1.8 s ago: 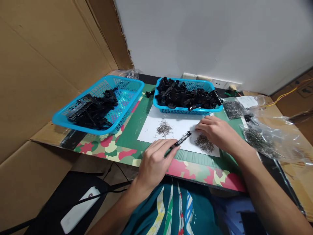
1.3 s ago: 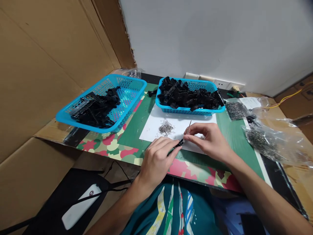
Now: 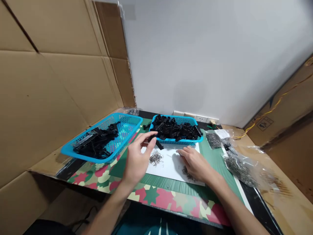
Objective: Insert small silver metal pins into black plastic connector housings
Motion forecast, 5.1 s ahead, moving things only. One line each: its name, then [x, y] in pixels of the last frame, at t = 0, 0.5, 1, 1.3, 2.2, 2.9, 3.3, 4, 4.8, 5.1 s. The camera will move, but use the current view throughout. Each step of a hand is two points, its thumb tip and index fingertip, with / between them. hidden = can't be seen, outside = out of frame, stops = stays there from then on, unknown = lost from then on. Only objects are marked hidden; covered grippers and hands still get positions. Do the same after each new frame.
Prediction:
black plastic connector housing: [156, 142] [165, 111] hidden hidden hidden hidden hidden hidden hidden hidden
black plastic connector housing: hidden hidden hidden hidden [123, 117] [166, 162] [168, 163] [168, 163] [167, 162] [169, 159]
thin metal rod tool: [177, 154] [172, 155] [175, 155] [175, 155] [191, 156] [190, 155] [190, 156] [193, 156] [187, 157] hidden
left hand: [156, 138]/[157, 134] [167, 103]/[165, 105] [160, 109]/[159, 106] [123, 119]/[122, 115] [130, 115]/[128, 116] [169, 165]/[168, 173] [170, 166]/[171, 175] [171, 166]/[171, 176] [172, 166]/[175, 171] [173, 164]/[176, 169]
right hand: [181, 156]/[176, 155] [180, 156]/[178, 158] [182, 156]/[180, 158] [183, 156]/[179, 158] [196, 157]/[193, 158] [193, 154]/[194, 158] [193, 157]/[196, 160] [195, 156]/[198, 159] [188, 158]/[191, 161] [174, 161]/[174, 164]

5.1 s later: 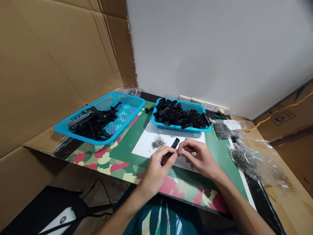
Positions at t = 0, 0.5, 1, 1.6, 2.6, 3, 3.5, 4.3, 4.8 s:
black plastic connector housing: [173, 146] [172, 148] [174, 152] [176, 157] [175, 157] [177, 156] [177, 158] [158, 142] [155, 138]
thin metal rod tool: hidden hidden hidden hidden hidden hidden hidden [178, 152] [168, 148]
left hand: [177, 153]/[179, 157] [176, 154]/[176, 161] [174, 158]/[173, 141] [177, 163]/[181, 154] [175, 162]/[181, 154] [174, 163]/[180, 153] [177, 165]/[182, 158] [154, 143]/[158, 146] [155, 144]/[157, 148]
right hand: [178, 150]/[178, 153] [179, 152]/[175, 151] [184, 150]/[186, 153] [181, 152]/[183, 155] [190, 141]/[186, 142] [179, 144]/[183, 147] [180, 145]/[184, 149] [182, 150]/[181, 150] [167, 153]/[166, 153]

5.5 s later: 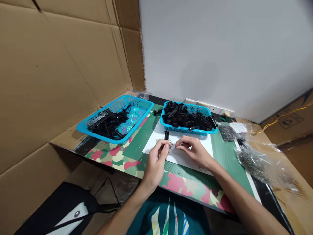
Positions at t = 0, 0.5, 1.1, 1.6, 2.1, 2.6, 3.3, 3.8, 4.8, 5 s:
black plastic connector housing: [166, 137] [176, 141] [171, 140] [170, 140] [173, 141] [177, 143] [181, 149] [181, 153] [175, 153] [174, 152]
thin metal rod tool: [175, 150] [178, 151] [183, 153] [186, 157] [184, 158] [185, 159] [188, 157] [187, 152] [185, 143] [182, 143]
left hand: [168, 144]/[171, 148] [173, 144]/[174, 154] [174, 145]/[174, 153] [173, 147]/[165, 131] [173, 148]/[174, 133] [175, 151]/[178, 136] [179, 154]/[177, 144] [177, 155]/[177, 154] [177, 155]/[178, 156] [174, 155]/[176, 156]
right hand: [176, 146]/[175, 149] [176, 145]/[174, 147] [177, 148]/[173, 148] [181, 149]/[177, 152] [180, 150]/[179, 154] [180, 156]/[179, 160] [184, 150]/[180, 155] [188, 144]/[180, 144] [179, 147]/[180, 153] [178, 149]/[179, 154]

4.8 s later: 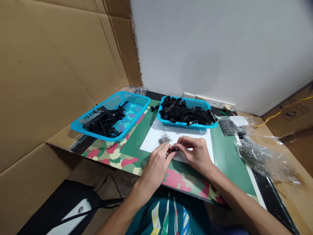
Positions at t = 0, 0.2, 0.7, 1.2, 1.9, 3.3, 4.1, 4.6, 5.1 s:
black plastic connector housing: [172, 150] [171, 149] [173, 115] [174, 94] hidden hidden hidden hidden hidden
black plastic connector housing: hidden hidden hidden hidden hidden [99, 110] [102, 104] [173, 142] [173, 142]
thin metal rod tool: [182, 139] [180, 139] [203, 126] [192, 134] [196, 134] [197, 142] [200, 140] hidden hidden
left hand: [175, 152]/[176, 153] [172, 152]/[174, 153] [168, 111]/[165, 111] [182, 84]/[180, 82] [170, 86]/[169, 85] [106, 112]/[106, 111] [114, 105]/[115, 101] [174, 136]/[169, 142] [182, 143]/[179, 147]
right hand: [176, 144]/[177, 150] [175, 145]/[176, 151] [203, 125]/[196, 125] [196, 135]/[193, 138] [201, 136]/[197, 137] [203, 145]/[202, 147] [206, 137]/[207, 141] [190, 143]/[190, 145] [184, 145]/[185, 147]

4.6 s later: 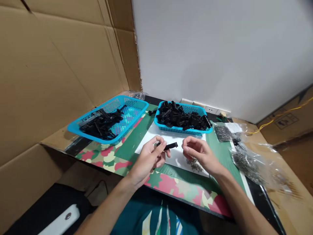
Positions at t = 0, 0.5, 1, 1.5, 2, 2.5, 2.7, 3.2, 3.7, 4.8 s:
black plastic connector housing: [167, 147] [167, 147] [168, 149] [169, 153] [175, 155] [175, 157] [176, 156] stops
left hand: [168, 141]/[164, 147] [176, 148]/[174, 153] [177, 149]/[175, 155] [179, 156]/[180, 149] [179, 163]/[183, 149] [177, 164]/[178, 159] [176, 164]/[176, 164] [175, 163]/[175, 163] [173, 161]/[175, 162] [174, 161]/[175, 161]
right hand: [183, 148]/[184, 150] [177, 151]/[179, 152] [176, 150]/[176, 151] [177, 151]/[180, 152] [181, 152]/[186, 152] [185, 154]/[186, 156] [184, 156]/[184, 158] [182, 154]/[186, 158] [185, 147]/[186, 150] [181, 144]/[186, 142]

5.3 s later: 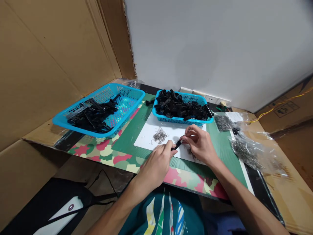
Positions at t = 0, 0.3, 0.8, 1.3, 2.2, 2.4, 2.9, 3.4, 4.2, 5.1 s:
black plastic connector housing: [177, 145] [173, 144] [171, 140] [172, 139] [171, 142] [171, 141] [159, 134] [156, 133] [158, 133] [161, 134]
thin metal rod tool: hidden [186, 128] [184, 134] [181, 134] hidden hidden [183, 137] hidden hidden hidden
left hand: [173, 152]/[175, 152] [173, 148]/[174, 146] [173, 147]/[175, 150] [174, 147]/[176, 150] [174, 146]/[174, 153] [173, 146]/[174, 152] [160, 139]/[162, 142] [158, 140]/[161, 144] [163, 142]/[162, 145] [165, 143]/[164, 146]
right hand: [182, 137]/[186, 137] [189, 133]/[184, 129] [184, 144]/[185, 147] [182, 143]/[183, 148] [179, 144]/[178, 147] [176, 149]/[176, 150] [186, 146]/[189, 149] [170, 133]/[167, 135] [162, 143]/[165, 145] [169, 146]/[166, 149]

